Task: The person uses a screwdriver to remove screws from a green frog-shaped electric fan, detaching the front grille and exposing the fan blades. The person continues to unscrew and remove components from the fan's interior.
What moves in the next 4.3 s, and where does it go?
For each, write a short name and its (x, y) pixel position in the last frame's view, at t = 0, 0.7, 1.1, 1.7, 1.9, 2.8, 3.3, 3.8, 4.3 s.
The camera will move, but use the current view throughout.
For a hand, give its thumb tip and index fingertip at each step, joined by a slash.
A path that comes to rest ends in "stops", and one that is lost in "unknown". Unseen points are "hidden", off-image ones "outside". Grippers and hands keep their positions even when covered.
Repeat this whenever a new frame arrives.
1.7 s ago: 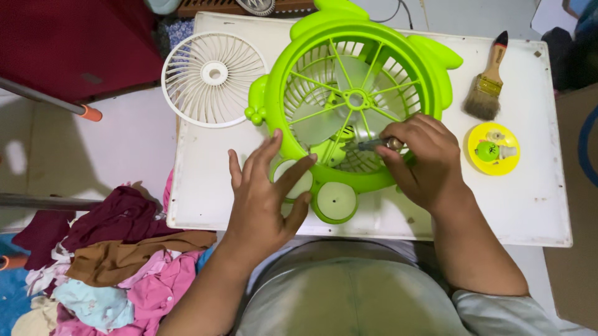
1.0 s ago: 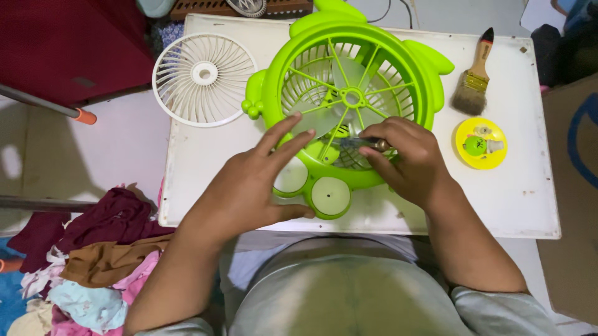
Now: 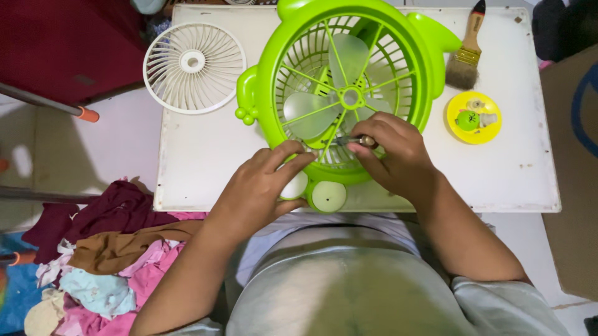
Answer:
right hand: (349, 146)/(355, 135) (353, 146)/(356, 137) (361, 156)/(358, 142) (359, 152)/(355, 139) (358, 152)/(352, 138) (358, 153)/(348, 133) (364, 154)/(351, 133) stops

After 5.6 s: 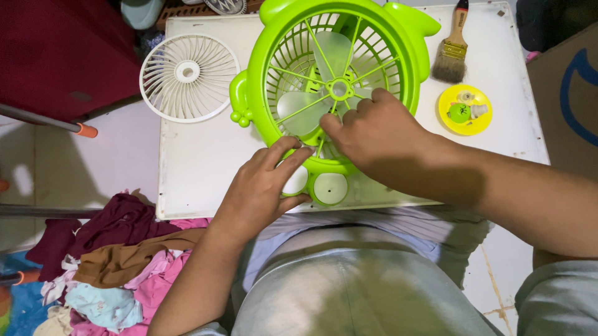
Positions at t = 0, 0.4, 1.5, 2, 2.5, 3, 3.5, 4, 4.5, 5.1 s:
green frog-shaped electric fan: (336, 88) (337, 88) (336, 87) (336, 86) (335, 87) (336, 105) (334, 102) (330, 97) (313, 62) (312, 74)
clear-handled screwdriver: hidden hidden hidden hidden (361, 130) (388, 94) (444, 114) (438, 96) (429, 27) (377, 123)
left hand: (305, 201)/(310, 150) (305, 201)/(310, 151) (306, 201)/(311, 151) (306, 200)/(310, 151) (308, 203)/(311, 154) (349, 256)/(357, 185) (259, 100)/(209, 33) (261, 82)/(226, 30) (251, 88)/(191, 45) (262, 130)/(200, 107)
right hand: (366, 149)/(352, 132) (347, 147)/(352, 129) (366, 148)/(349, 130) (362, 150)/(345, 134) (379, 138)/(403, 125) (414, 97)/(421, 97) (466, 136)/(466, 130) (457, 118)/(458, 112) (443, 50)/(440, 51) (383, 142)/(387, 133)

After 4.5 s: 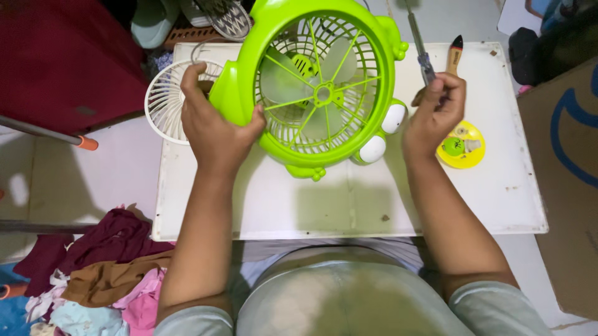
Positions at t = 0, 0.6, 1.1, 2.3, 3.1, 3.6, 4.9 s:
green frog-shaped electric fan: (316, 86) (315, 97) (314, 94) (317, 78) (330, 93) (336, 101) (320, 114)
clear-handled screwdriver: (423, 60) (373, 144) (360, 135) (359, 122) (357, 132) (357, 146) (358, 137)
left hand: (257, 107)/(205, 66) (265, 146)/(208, 122) (268, 146)/(215, 129) (255, 149)/(232, 135) (263, 155)/(230, 114) (338, 156)/(334, 91) (315, 163)/(303, 143)
right hand: (436, 81)/(433, 82) (379, 163)/(383, 154) (363, 153)/(366, 140) (364, 130)/(374, 127) (367, 145)/(369, 136) (364, 151)/(368, 143) (361, 158)/(368, 147)

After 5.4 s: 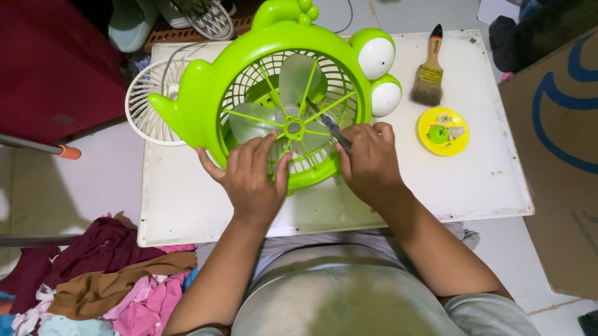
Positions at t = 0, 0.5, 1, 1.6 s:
green frog-shaped electric fan: (290, 105) (289, 105) (289, 104) (281, 85)
clear-handled screwdriver: (331, 125) (326, 121) (327, 122) (322, 93)
left hand: (289, 155)/(275, 135) (288, 154)/(275, 135) (286, 153)/(273, 131) (271, 117)/(260, 86)
right hand: (337, 147)/(345, 138) (335, 146)/(330, 132) (331, 140)/(340, 128) (311, 105)/(322, 94)

